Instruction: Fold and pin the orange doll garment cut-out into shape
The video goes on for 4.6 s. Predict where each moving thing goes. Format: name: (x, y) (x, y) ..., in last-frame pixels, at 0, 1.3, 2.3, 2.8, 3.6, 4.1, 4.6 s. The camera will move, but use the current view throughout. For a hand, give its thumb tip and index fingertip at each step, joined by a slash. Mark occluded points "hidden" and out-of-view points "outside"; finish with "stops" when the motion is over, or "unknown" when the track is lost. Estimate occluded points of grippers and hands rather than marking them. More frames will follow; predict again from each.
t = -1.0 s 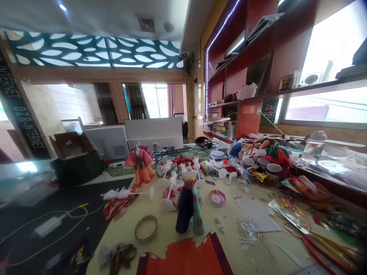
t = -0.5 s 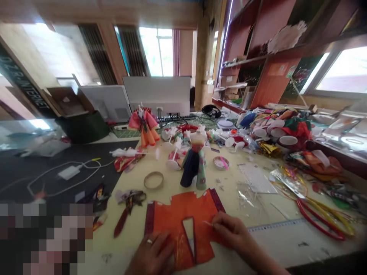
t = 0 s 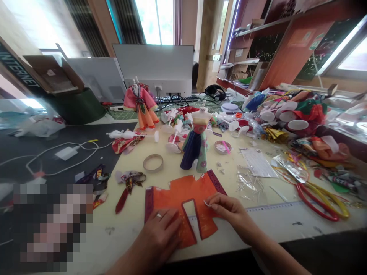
thin white trim strip: (207, 204) (201, 217) (201, 222) (197, 219) (190, 221) stops
left hand: (177, 232)/(183, 220) (196, 220)/(201, 229) (192, 215)/(194, 230) (188, 215)/(185, 224) (181, 207)/(179, 213) (182, 207)/(178, 213) (184, 206)/(180, 211)
right hand: (211, 205)/(211, 210) (212, 211)/(213, 220) (213, 220)/(212, 228) (211, 222)/(207, 228) (200, 238)/(195, 237) (199, 250)/(189, 238) (198, 244)/(189, 238)

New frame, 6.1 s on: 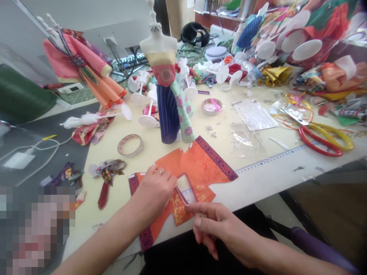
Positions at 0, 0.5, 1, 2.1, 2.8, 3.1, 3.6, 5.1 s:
left hand: (173, 183)/(170, 188) (172, 183)/(170, 189) (172, 184)/(171, 188) (171, 184)/(170, 187) (173, 183)/(170, 187) (173, 182)/(169, 187) (171, 182)/(168, 187) (177, 215)/(184, 204)
right hand: (192, 221)/(183, 211) (196, 223)/(186, 211) (196, 213)/(189, 214) (197, 209)/(195, 215) (193, 205)/(194, 212) stops

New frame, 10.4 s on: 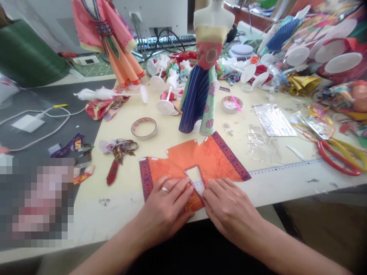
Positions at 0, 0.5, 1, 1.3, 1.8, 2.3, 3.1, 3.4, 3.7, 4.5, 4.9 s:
left hand: (191, 208)/(195, 189) (191, 208)/(194, 188) (191, 207)/(194, 190) (191, 208)/(194, 189) (190, 207)/(195, 188) (192, 206)/(195, 189) (193, 211)/(195, 192) (193, 213)/(197, 193) (192, 215)/(199, 193) (193, 218)/(198, 198) (193, 219)/(197, 199)
right hand: (210, 198)/(206, 204) (210, 198)/(206, 203) (211, 198)/(205, 204) (211, 199)/(206, 205) (212, 200)/(205, 204) (212, 200)/(205, 204) (211, 200)/(205, 205) (209, 200)/(206, 206) (209, 200)/(206, 206) (215, 210)/(207, 212) (215, 212)/(206, 210)

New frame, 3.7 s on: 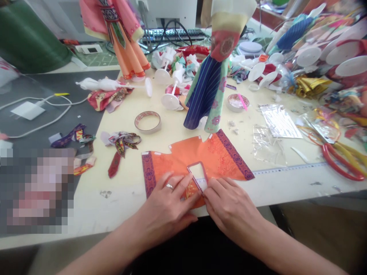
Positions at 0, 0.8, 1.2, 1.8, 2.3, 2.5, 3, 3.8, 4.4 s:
left hand: (194, 211)/(202, 190) (195, 214)/(201, 195) (195, 215)/(200, 196) (198, 216)/(203, 197) (200, 215)/(205, 197) (199, 215)/(204, 198) (199, 216)/(205, 199) (201, 223)/(206, 198) (197, 223)/(205, 194)
right hand: (212, 197)/(208, 203) (218, 207)/(210, 209) (218, 210)/(208, 207) (218, 209)/(210, 209) (219, 210)/(209, 209) (218, 210)/(209, 209) (219, 210)/(209, 208) (218, 211)/(207, 206) (252, 212)/(242, 209)

